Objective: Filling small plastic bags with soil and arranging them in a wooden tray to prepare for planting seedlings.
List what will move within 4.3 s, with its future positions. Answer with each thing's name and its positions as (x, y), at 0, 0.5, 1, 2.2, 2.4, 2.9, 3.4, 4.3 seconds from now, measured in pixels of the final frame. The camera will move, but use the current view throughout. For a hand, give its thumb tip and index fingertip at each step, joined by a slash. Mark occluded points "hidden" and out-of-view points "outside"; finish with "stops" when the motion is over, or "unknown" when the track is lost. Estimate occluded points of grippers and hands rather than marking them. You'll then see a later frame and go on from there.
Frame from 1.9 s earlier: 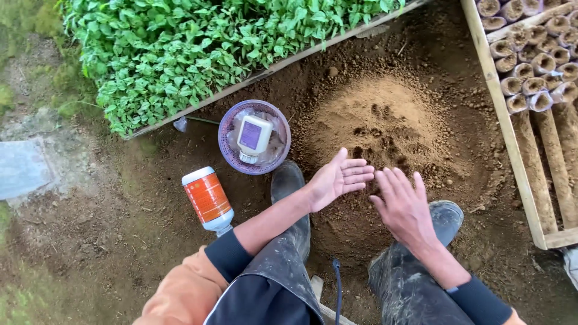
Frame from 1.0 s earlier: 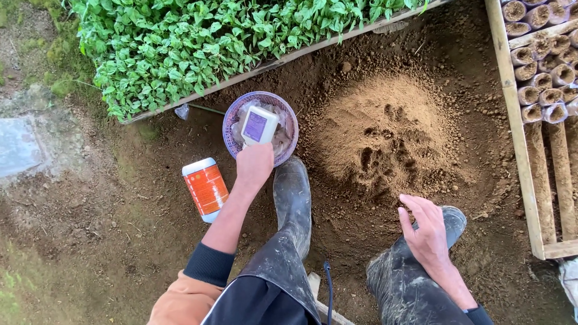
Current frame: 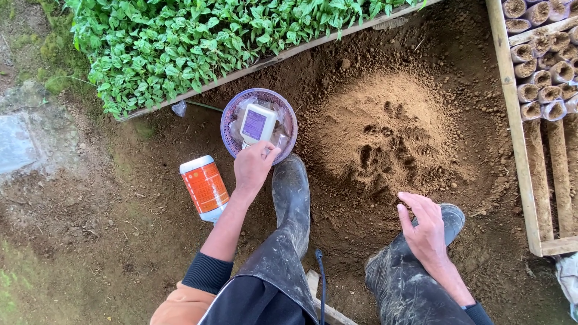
small clear plastic bag: (279, 141) (292, 135) (397, 187) (407, 188) (406, 187) (399, 198) (414, 187) (398, 191)
left hand: (278, 151)/(273, 152) (289, 142)/(290, 142) (386, 186)/(394, 184) (398, 196)/(406, 153) (398, 197)/(404, 187) (392, 186)/(390, 196) (388, 176)/(400, 170) (380, 177)/(394, 163)
right hand: (399, 205)/(398, 196) (395, 205)/(390, 196) (402, 191)/(401, 188) (412, 196)/(428, 173) (416, 195)/(434, 174) (402, 201)/(411, 179) (418, 185)/(419, 181) (391, 199)/(403, 180)

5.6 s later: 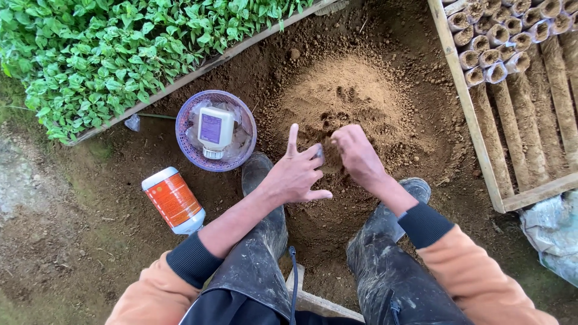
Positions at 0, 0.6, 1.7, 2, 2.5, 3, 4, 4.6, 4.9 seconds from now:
small clear plastic bag: (318, 153) (325, 148) (329, 148) (327, 148) (321, 147) (322, 147) (325, 147) (321, 152) (320, 147)
left hand: (332, 191)/(313, 173) (338, 184)/(321, 167) (338, 183)/(319, 165) (336, 180)/(319, 162) (332, 181)/(312, 166) (335, 180)/(318, 166) (332, 178)/(316, 164) (327, 179)/(312, 164) (328, 180)/(312, 167)
right hand: (333, 143)/(332, 136) (338, 160)/(337, 137) (353, 152)/(337, 131) (351, 154)/(332, 130) (344, 156)/(337, 148) (354, 177)/(366, 136) (335, 168)/(330, 136) (336, 163)/(325, 148) (340, 156)/(329, 142)

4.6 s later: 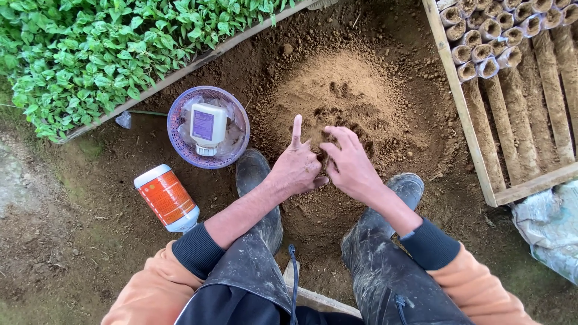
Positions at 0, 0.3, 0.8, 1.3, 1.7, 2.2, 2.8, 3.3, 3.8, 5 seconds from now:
small clear plastic bag: (315, 147) (315, 143) (299, 144) (300, 142) (319, 144) (322, 142) (318, 143) (320, 143) (319, 143) (322, 149)
left hand: (322, 174)/(307, 160) (324, 176)/(307, 163) (292, 177)/(294, 164) (301, 179)/(298, 163) (319, 178)/(312, 162) (321, 176)/(312, 160) (320, 174)/(315, 156) (322, 174)/(310, 161) (320, 175)/(311, 161) (321, 126)/(332, 145)
right hand: (330, 158)/(320, 144) (335, 151)/(323, 138) (316, 203)/(295, 194) (328, 152)/(323, 136) (338, 138)/(334, 129) (339, 147)/(332, 132) (326, 156)/(323, 142) (353, 163)/(351, 143) (339, 153)/(324, 145) (326, 162)/(324, 153)

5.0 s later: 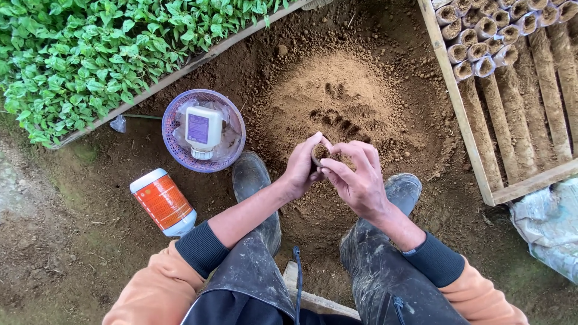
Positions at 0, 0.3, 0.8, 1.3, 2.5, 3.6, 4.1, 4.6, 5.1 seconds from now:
small clear plastic bag: (321, 154) (319, 161) (318, 160) (304, 155) (323, 166) (323, 157) stops
left hand: (319, 131)/(330, 150) (324, 137)/(334, 154) (321, 141)/(330, 155) (306, 137)/(318, 147) (333, 142)/(341, 153) (328, 140)/(336, 153) (328, 142)/(335, 155) (330, 141)/(336, 155) (326, 137)/(336, 154)
right hand: (325, 169)/(322, 160) (322, 178)/(319, 150) (321, 181)/(317, 154) (340, 157)/(328, 146) (326, 188)/(320, 158) (334, 177)/(335, 144) (325, 188)/(323, 154) stops

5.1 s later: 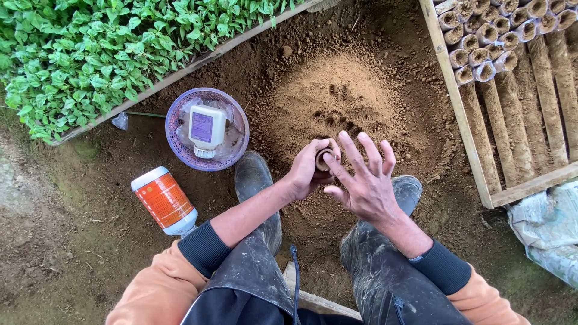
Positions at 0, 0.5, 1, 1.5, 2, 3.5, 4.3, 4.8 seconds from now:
small clear plastic bag: (324, 160) (326, 158) (336, 163) (500, 103) (544, 49) (544, 44) stops
left hand: (327, 139)/(337, 155) (325, 140)/(336, 153) (314, 130)/(350, 138) (326, 153)/(336, 153) (311, 170)/(321, 170) (340, 123)/(379, 145) (348, 194)/(357, 192) (225, 159)/(225, 149)
right hand: (327, 189)/(325, 152) (324, 186)/(325, 154) (326, 175)/(331, 150) (474, 109)/(483, 99) (526, 54)/(533, 47) (333, 197)/(330, 165) (352, 200)/(330, 170) (366, 183)/(374, 167)

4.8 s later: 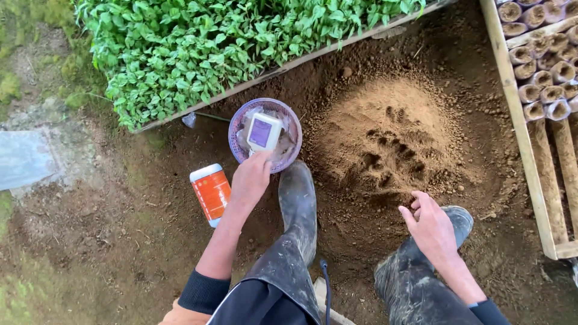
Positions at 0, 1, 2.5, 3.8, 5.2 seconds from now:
small clear plastic bag: hidden (287, 139) (401, 181) (386, 178) (364, 178)
left hand: (271, 164)/(272, 155) (281, 144)/(282, 140) (384, 180)/(389, 183) (387, 180)/(384, 153) (370, 210)/(361, 192)
right hand: (403, 210)/(413, 195) (397, 192)/(404, 182) (409, 178)/(407, 181) (385, 186)/(387, 183) (384, 163)/(387, 155)

